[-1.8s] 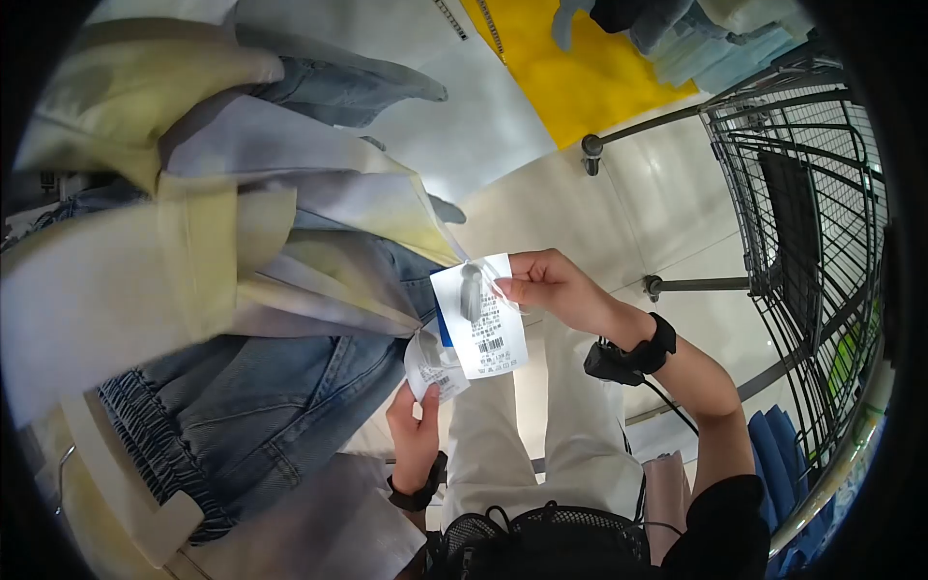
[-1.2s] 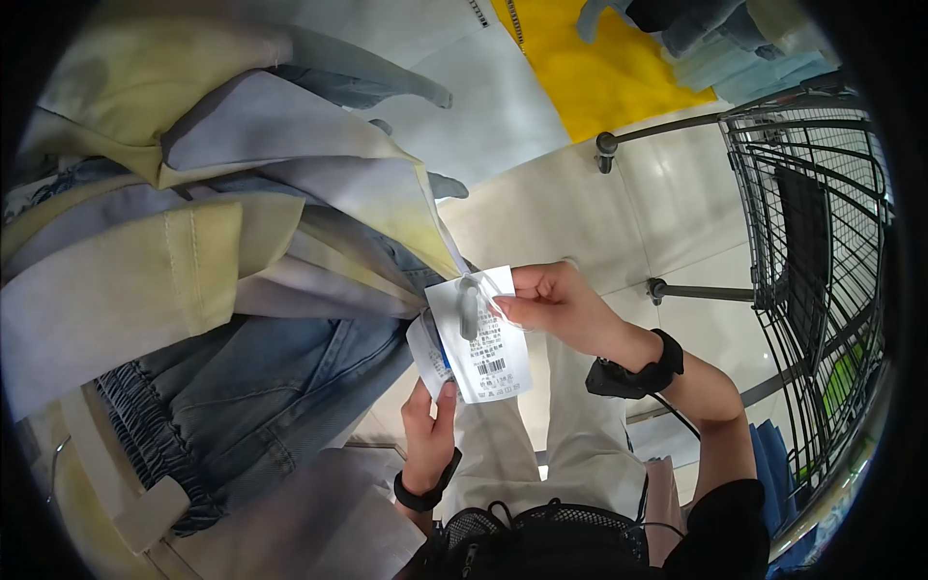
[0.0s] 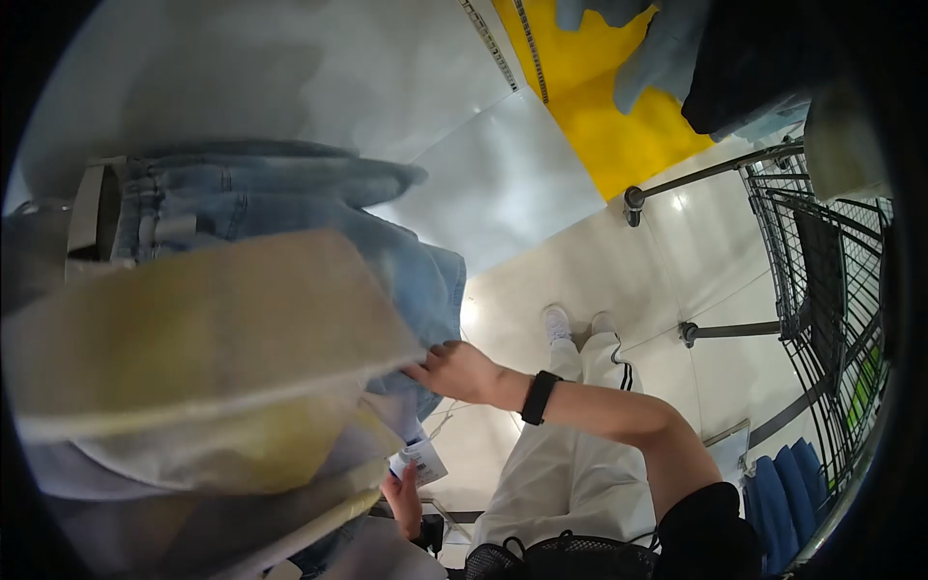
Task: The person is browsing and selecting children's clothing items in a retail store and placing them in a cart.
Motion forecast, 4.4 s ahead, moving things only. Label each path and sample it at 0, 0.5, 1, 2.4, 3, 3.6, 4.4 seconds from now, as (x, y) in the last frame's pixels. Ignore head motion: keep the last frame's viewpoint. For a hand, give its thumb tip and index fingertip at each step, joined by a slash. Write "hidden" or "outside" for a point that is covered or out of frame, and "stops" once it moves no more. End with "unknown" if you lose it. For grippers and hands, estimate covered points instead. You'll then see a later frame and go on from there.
wire shopping cart: (819, 297) (819, 297) (819, 297) hidden (878, 330) (867, 356) (876, 358)
purple and yellow tie-dye shirt: (203, 341) (185, 321) (187, 313) (218, 11) stops
purple and yellow tie-dye shirt: (203, 507) (191, 547) (195, 507) (156, 182) stops
light blue denim shorts: (261, 188) (315, 96) (225, 120) hidden hidden hidden hidden
left hand: (408, 459)/(412, 456) (385, 469)/(384, 466) (382, 477)/(381, 475) (469, 430)/(472, 424) (438, 436)/(446, 430) (415, 414)/(423, 409) (445, 443)/(453, 439)
right hand: (435, 362)/(405, 348) (564, 138)/(566, 110) (326, 363)/(286, 305) unknown

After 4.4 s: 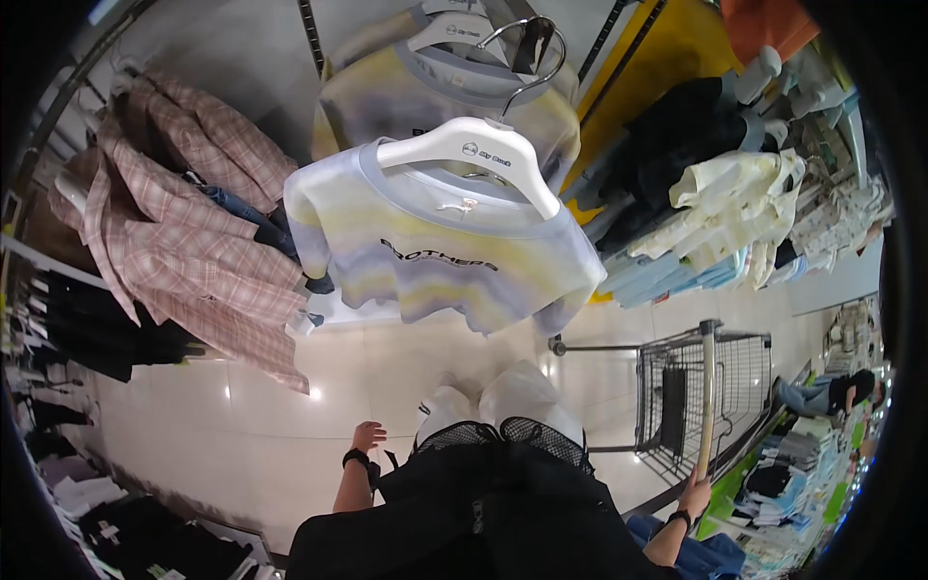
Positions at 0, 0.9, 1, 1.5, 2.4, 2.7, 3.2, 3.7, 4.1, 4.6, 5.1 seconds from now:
wire shopping cart: (703, 394) (722, 428) (725, 428) (745, 432) (757, 416) (757, 413) (759, 403) (758, 386) (749, 351) stops
black polo and blue shorts set: (660, 181) (660, 181) (660, 181) (660, 181) (660, 181) (660, 181) (660, 181) (660, 181) (660, 181) (716, 172) (727, 174)
yellow and white collared shirt: (725, 210) (725, 210) (725, 210) (725, 210) (725, 210) (725, 210) (725, 210) (745, 206) (754, 223) (760, 228) (743, 227)
left hand: (375, 421)/(380, 422) (434, 400)/(436, 398) unknown
right hand: (696, 464)/(701, 479) (705, 506)/(714, 512) unknown

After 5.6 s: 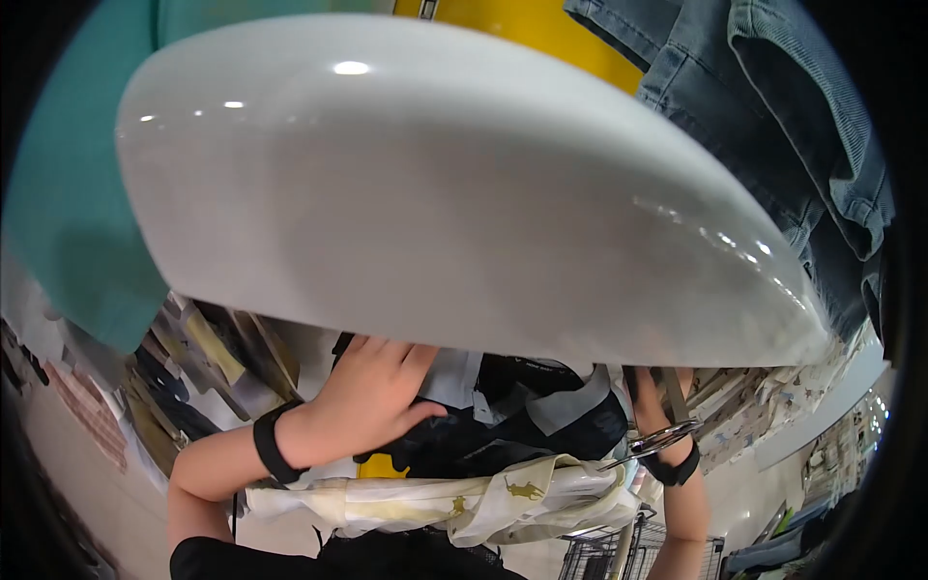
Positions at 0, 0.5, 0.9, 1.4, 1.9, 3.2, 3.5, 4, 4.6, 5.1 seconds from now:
black polo and blue shorts set: (403, 335) (403, 335) (403, 335) (403, 335) (403, 335) (403, 335) (403, 335) (403, 335) (424, 368) (525, 393)
black polo and blue shorts set: (493, 420) (495, 417) (496, 410) (581, 439) (581, 439) (538, 469) (508, 470) (523, 473) (527, 468) (533, 475)
yellow and white collared shirt: (486, 503) (486, 503) (486, 503) (486, 503) (493, 497) (441, 476) (450, 433) (449, 416) (434, 425) (436, 429)
left hand: (430, 401)/(454, 347) (414, 362)/(436, 327) (424, 340)/(424, 308) (371, 350)/(369, 295) (587, 532)/(599, 499) (542, 508)/(545, 495) (545, 508)/(552, 494) (543, 508)/(551, 497) (525, 510)/(530, 496) (536, 509)/(544, 494)
right hand: (610, 392)/(614, 359) (613, 356)/(620, 328) (620, 484)/(617, 462) (570, 562)/(569, 533) (577, 504)/(575, 492) (465, 497)/(463, 483) (537, 523)/(523, 505) (558, 520)/(549, 501) (488, 454)/(487, 448) (560, 483)/(548, 484)

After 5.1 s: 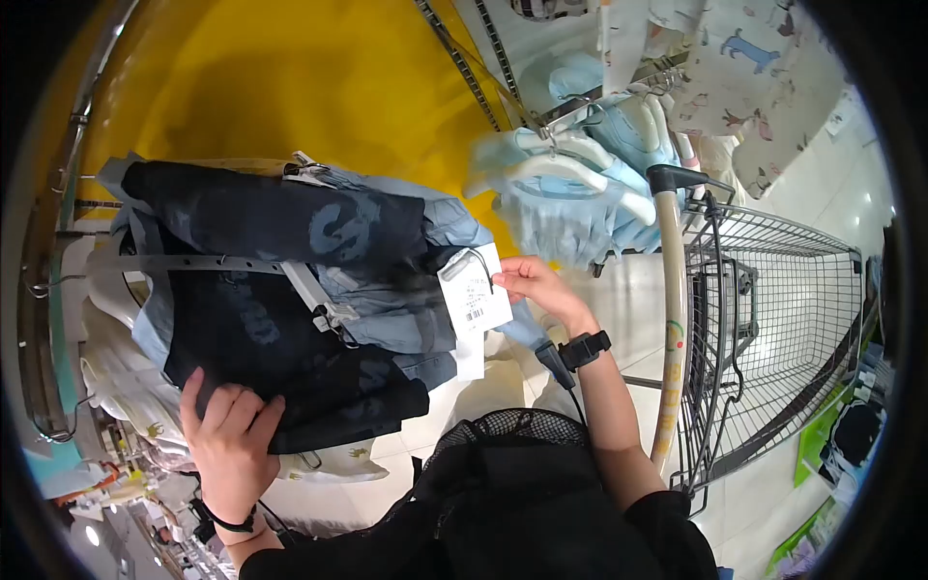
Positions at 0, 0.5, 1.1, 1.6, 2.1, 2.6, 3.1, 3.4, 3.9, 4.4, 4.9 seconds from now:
black polo and blue shorts set: (297, 220) (174, 278) (183, 238) (472, 324) outside hidden (796, 365) (759, 328) (720, 323) stops
black polo and blue shorts set: (283, 362) (255, 369) (252, 339) (252, 268) stops
yellow and white collared shirt: (152, 399) (198, 374) (191, 325) (286, 359) (286, 359) (286, 359) (286, 359) (286, 359) (286, 359) (344, 275) (267, 439)
left hand: (262, 428)/(273, 400) (254, 446)/(251, 443) (250, 450)/(247, 439) (295, 521)/(294, 525) (315, 503)/(315, 502) (369, 509)/(371, 508) (449, 500)/(457, 494) (431, 504)/(438, 497) (401, 483)/(404, 477) (379, 473)/(380, 467) (383, 515)/(372, 494)
right hand: (496, 273)/(485, 279) (220, 255)/(219, 199) (106, 230)/(95, 174) (479, 414)/(485, 370) unknown

